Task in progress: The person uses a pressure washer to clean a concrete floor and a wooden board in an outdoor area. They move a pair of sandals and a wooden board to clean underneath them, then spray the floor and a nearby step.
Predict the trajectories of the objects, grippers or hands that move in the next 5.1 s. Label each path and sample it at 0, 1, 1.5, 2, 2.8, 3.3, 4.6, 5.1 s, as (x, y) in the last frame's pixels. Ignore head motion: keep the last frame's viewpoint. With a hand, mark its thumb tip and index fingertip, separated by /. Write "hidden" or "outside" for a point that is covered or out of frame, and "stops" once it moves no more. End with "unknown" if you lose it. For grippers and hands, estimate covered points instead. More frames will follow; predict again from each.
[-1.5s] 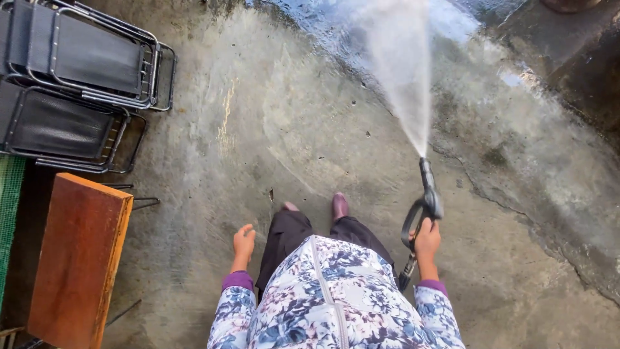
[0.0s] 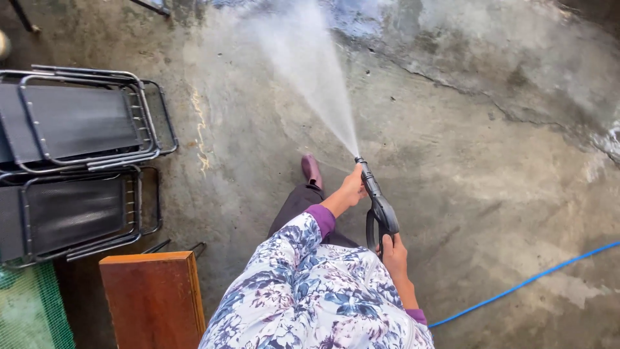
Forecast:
black pressure washer spray gun: (382, 210) (399, 234) (394, 213) (378, 206) (373, 227) (362, 234) (342, 224) (365, 243)
left hand: (360, 165)/(364, 177) (277, 222)/(275, 213) (254, 213)/(253, 209) (245, 207)/(243, 204) (250, 207)/(249, 203) (258, 211)/(257, 207) (312, 175)/(324, 179) (353, 188)/(355, 194)
right hand: (386, 234)/(382, 236) (398, 255)/(399, 252) (390, 233)/(390, 232) (375, 225)/(380, 224) (375, 243)/(376, 246) (364, 253)/(369, 251) (346, 249)/(344, 252) (366, 270)/(365, 269)

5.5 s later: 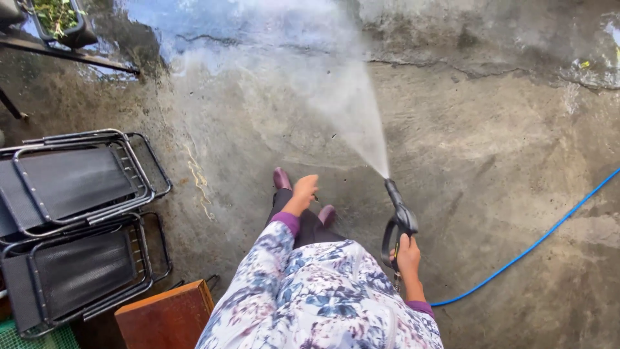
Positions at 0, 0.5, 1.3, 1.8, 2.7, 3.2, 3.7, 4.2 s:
black pressure washer spray gun: (405, 219) (408, 123) (433, 138) (505, 29) (511, 3) outside outside outside
left hand: (319, 171)/(314, 174) (240, 189)/(238, 195) (280, 94)/(277, 95) (343, 9)/(338, 14) (335, 9)/(330, 13) (314, 29)/(308, 34) (320, 22)/(316, 26) (307, 25)/(302, 30)
right hand: (403, 235)/(400, 237) (407, 137)/(403, 142) (430, 144)/(426, 153) (499, 38)/(491, 49) (505, 13)/(498, 25) outside/(474, 3) outside/(470, 11) outside

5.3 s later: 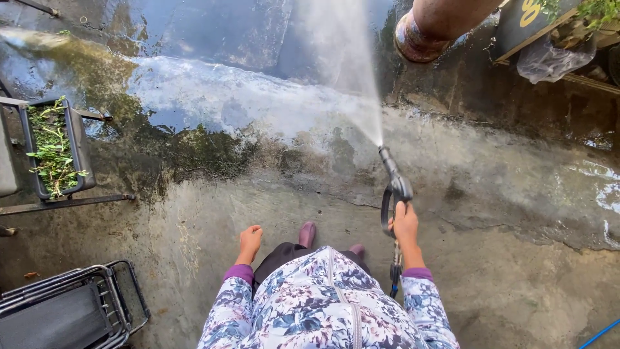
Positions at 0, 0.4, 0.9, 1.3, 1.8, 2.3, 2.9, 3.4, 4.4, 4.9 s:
black pressure washer spray gun: (400, 187) (364, 185) (349, 121) (339, 66) (322, 81) (279, 97) (280, 34) (284, 59) (233, 29) (221, 14)
left hand: (263, 229)/(261, 227) (240, 227)/(238, 225) (221, 203)/(219, 203) (194, 160)/(194, 160) (182, 171)/(183, 172) (173, 151)/(175, 151) (164, 175)/(165, 177) (164, 177)/(164, 179) (147, 194)/(147, 196) (151, 187)/(152, 189)
right hand: (399, 204)/(400, 204) (365, 199)/(369, 203) (348, 134)/(349, 141) (339, 80)/(339, 90) (321, 92)/(322, 104) (280, 106)/(290, 113) (281, 49)/(286, 56) (285, 72)/(289, 78) (237, 42)/(241, 51) (227, 30)/(232, 38)

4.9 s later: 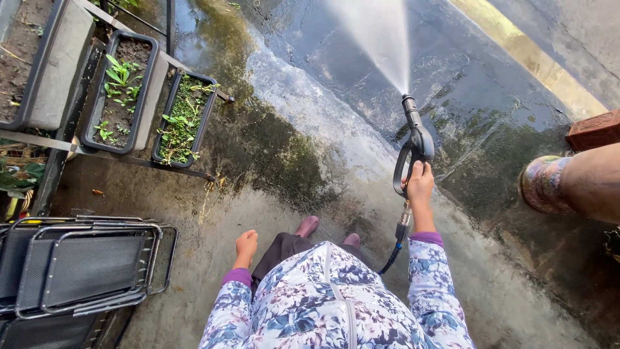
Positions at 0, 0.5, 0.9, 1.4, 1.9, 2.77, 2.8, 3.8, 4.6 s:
black pressure washer spray gun: (420, 142) (383, 179) (379, 145) (387, 165) (413, 203) (522, 281) (520, 285) (564, 244) (492, 282)
left hand: (258, 233)/(255, 230) (253, 234)/(250, 231) (248, 230)/(246, 227) (251, 223)/(249, 220) (265, 213)/(262, 210) (331, 216)/(327, 212) (333, 216)/(329, 212) (391, 162)/(388, 161) (413, 165)/(410, 164)
right hand: (418, 161)/(415, 164) (385, 194)/(381, 198) (380, 162)/(377, 165) (387, 182)/(384, 185) (409, 219)/(407, 220) (510, 293)/(496, 291) (508, 296)/(495, 294) (555, 254)/(539, 253) (484, 287)/(469, 288)

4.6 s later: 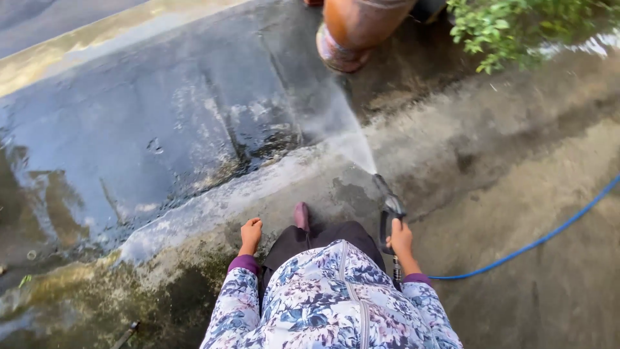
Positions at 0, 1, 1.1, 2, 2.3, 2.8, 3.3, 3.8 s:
black pressure washer spray gun: (393, 206) (529, 140) (537, 135) (537, 180) (537, 144) (486, 180) (580, 210) outside
left hand: (261, 221)/(260, 218) (378, 181)/(372, 179) (389, 178)/(383, 175) (391, 178)/(383, 177) (385, 186)/(378, 185) (383, 190)/(376, 189) (430, 167)/(422, 165) (474, 138)/(462, 139)
right hand: (394, 219)/(392, 226) (533, 154)/(521, 159) (540, 149)/(528, 153) (539, 190)/(527, 196) (539, 156)/(526, 161) (495, 192)/(487, 197) (577, 221)/(562, 224) outside

